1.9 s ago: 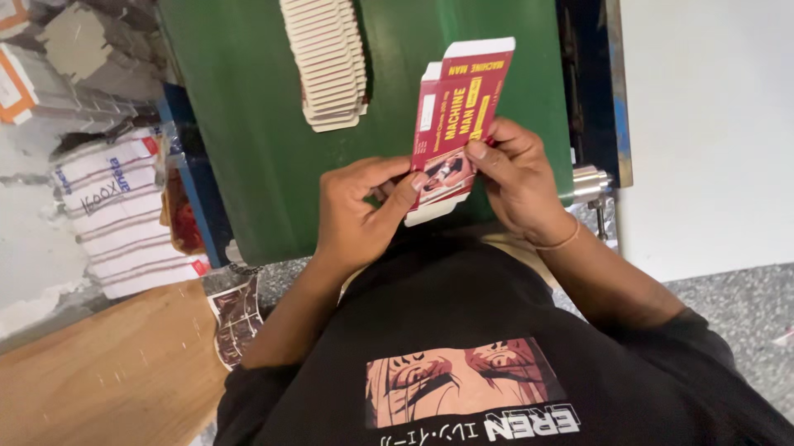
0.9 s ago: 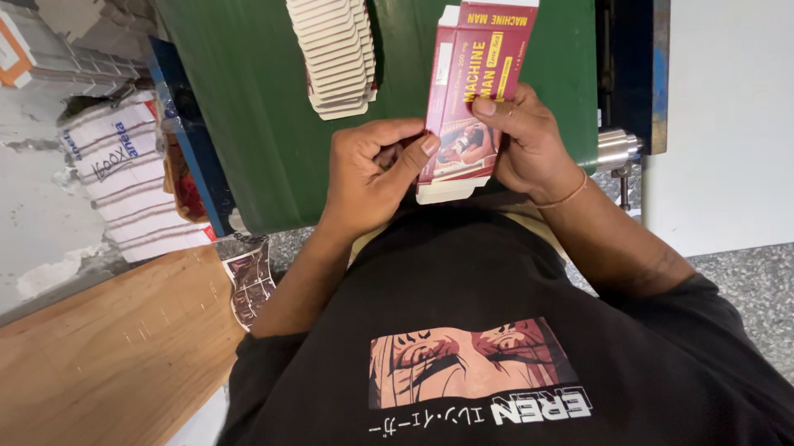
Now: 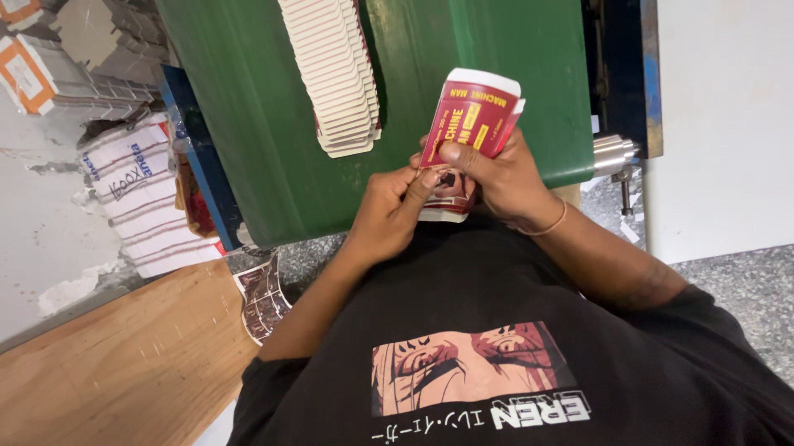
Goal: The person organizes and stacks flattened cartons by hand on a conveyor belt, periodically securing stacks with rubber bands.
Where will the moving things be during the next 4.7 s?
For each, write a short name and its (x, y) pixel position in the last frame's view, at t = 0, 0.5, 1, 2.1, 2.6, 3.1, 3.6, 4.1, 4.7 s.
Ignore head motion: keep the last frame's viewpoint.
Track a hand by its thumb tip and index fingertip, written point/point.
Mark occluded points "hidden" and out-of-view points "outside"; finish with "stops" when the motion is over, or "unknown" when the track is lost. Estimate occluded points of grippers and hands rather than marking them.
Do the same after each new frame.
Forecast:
single flat maroon carton: (468, 142) (455, 133) (456, 135) (490, 128) hidden hidden hidden hidden hidden
stack of flattened maroon cartons: (333, 74) (333, 74) (333, 74) (333, 74) (325, 105) (287, 75) (305, 83) outside outside
left hand: (433, 175)/(451, 182) (418, 177)/(428, 165) (420, 177)/(432, 167) (321, 182)/(297, 155) (378, 173)/(360, 142) (333, 117)/(314, 88) (330, 82)/(299, 39) (423, 72)/outside outside
right hand: (449, 147)/(440, 131) (464, 131)/(447, 129) (463, 132)/(448, 133) (495, 139)/(519, 91) (406, 137)/(395, 112) (307, 28)/outside (318, 49)/outside (458, 6)/outside outside

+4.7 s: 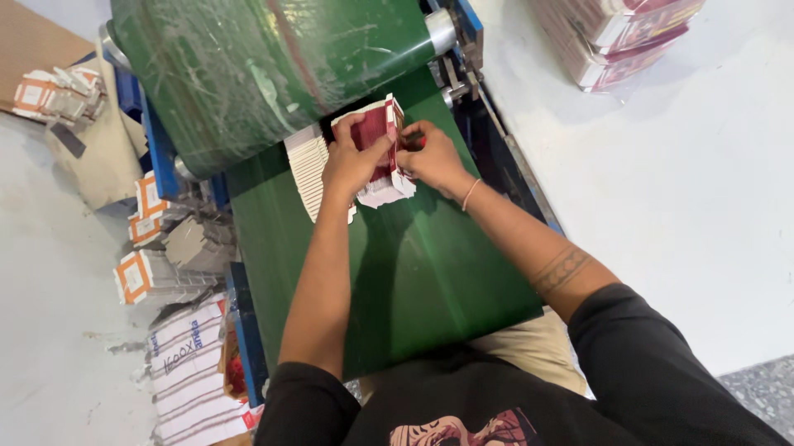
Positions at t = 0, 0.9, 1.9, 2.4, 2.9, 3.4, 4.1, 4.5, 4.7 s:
stack of flattened maroon cartons: (375, 149) (373, 139) (388, 140) (412, 231) (409, 287) (424, 329) (425, 300) (410, 287) (400, 293)
left hand: (394, 136)/(359, 116) (399, 114)/(351, 91) (395, 100)/(351, 93) (402, 249)/(381, 188) (364, 250)/(372, 228) (401, 310)/(405, 273) (310, 301)/(320, 287) (304, 280)/(318, 234) (363, 304)/(371, 259)
right hand: (395, 157)/(405, 137) (396, 213)/(403, 132) (370, 171)/(405, 118) (441, 253)/(428, 209) (435, 323)/(430, 260) (459, 327)/(405, 320) (463, 316)/(416, 265) (436, 326)/(409, 254) (420, 329)/(403, 262)

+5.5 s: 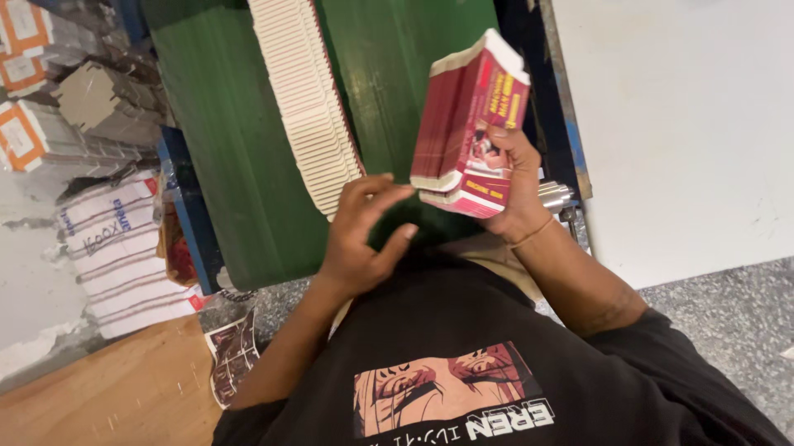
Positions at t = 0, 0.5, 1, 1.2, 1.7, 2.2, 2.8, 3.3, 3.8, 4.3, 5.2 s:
stack of flattened maroon cartons: (471, 130) (700, 117) (722, 125) stops
stack of flattened maroon cartons: (305, 105) (305, 105) (317, 129) (315, 128) (303, 95) (322, 143) outside outside outside outside (433, 254)
left hand: (412, 228)/(407, 196) (304, 188)/(296, 173) (325, 202)/(296, 167) (340, 203)/(306, 167) (312, 120)/(287, 106) (331, 164)/(298, 117) (390, 54)/outside outside outside (427, 21)/outside (414, 201)/(421, 194)
right hand: (495, 131)/(468, 118) (676, 120)/(686, 116) (385, 175)/(377, 161) (381, 185)/(370, 166) (293, 70)/(282, 5) (330, 118)/(320, 64) (421, 7)/outside (428, 15)/outside (386, 63)/outside (414, 29)/outside (496, 291)/(407, 236)

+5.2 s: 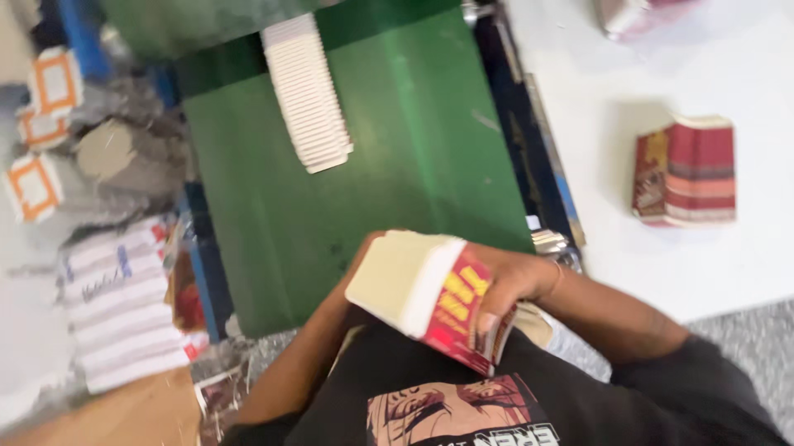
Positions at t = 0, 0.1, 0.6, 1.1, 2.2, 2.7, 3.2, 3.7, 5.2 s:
stack of flattened maroon cartons: (432, 297) (439, 295) (468, 284) (457, 260) (499, 177) (619, 106) (624, 92) stops
stack of flattened maroon cartons: (306, 93) (306, 93) (306, 93) (306, 93) (306, 93) (306, 93) (306, 93) (334, 135) (325, 127)
left hand: (414, 250)/(420, 244) (427, 259)/(434, 252) (429, 267)/(437, 262) (307, 232)/(328, 224) (461, 281)/(463, 243) (376, 250)/(377, 237) (311, 227)/(290, 204) (350, 164)/(329, 147) (351, 174)/(322, 147)
right hand: (488, 325)/(406, 278) (494, 318)/(419, 272) (517, 297)/(463, 238) (490, 294)/(438, 214) (520, 173)/(504, 165) (630, 82)/(623, 92) (442, 189)/(437, 173) (357, 174)/(370, 138) (366, 194)/(371, 155)

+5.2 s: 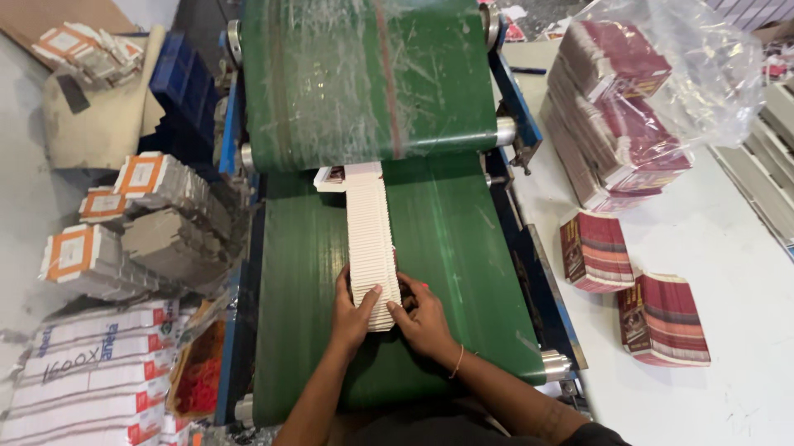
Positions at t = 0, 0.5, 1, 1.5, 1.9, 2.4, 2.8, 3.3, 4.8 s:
stack of flattened maroon cartons: (371, 245) (362, 250) (362, 257) (358, 260) (363, 257) (410, 246) (417, 216) (418, 204) (457, 291)
left hand: (377, 288)/(353, 264) (370, 296)/(343, 273) (370, 300)/(342, 276) (361, 282)/(341, 269) (358, 259)/(344, 246) (392, 309)/(386, 252) (422, 201)/(404, 191) (439, 210)/(406, 189) (408, 290)/(419, 285)
right hand: (391, 304)/(398, 273) (386, 314)/(391, 282) (389, 314)/(390, 288) (355, 230)/(351, 200) (363, 237)/(362, 215) (426, 277)/(435, 229) (427, 221)/(432, 207) (442, 222)/(444, 200) (469, 302)/(445, 271)

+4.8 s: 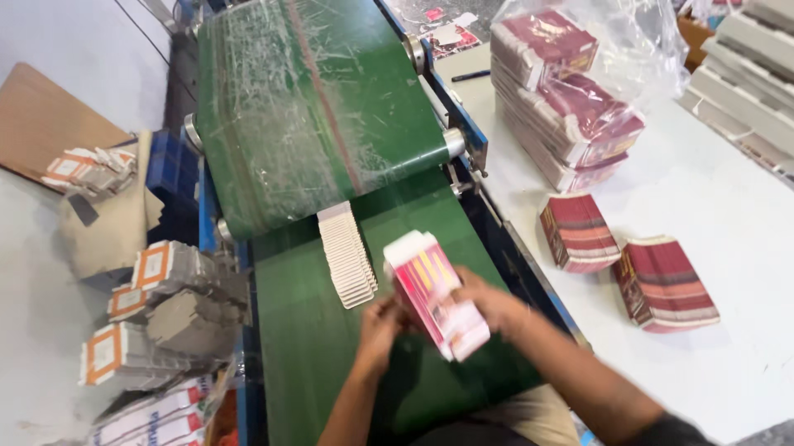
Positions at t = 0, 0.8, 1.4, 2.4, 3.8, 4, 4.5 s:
stack of flattened maroon cartons: (435, 295) (388, 340) (435, 313) (500, 309) (553, 343) stops
stack of flattened maroon cartons: (346, 255) (346, 255) (346, 255) (346, 255) (346, 255) (346, 255) (325, 293)
left hand: (398, 305)/(407, 298) (375, 374)/(390, 309) (432, 365)/(413, 341) (418, 366)/(417, 359) (322, 362)/(314, 347) (341, 369)/(317, 353) (330, 309)/(314, 306)
right hand: (446, 303)/(423, 278) (447, 396)/(427, 327) (461, 349)/(437, 332) (531, 337)/(514, 331) unknown

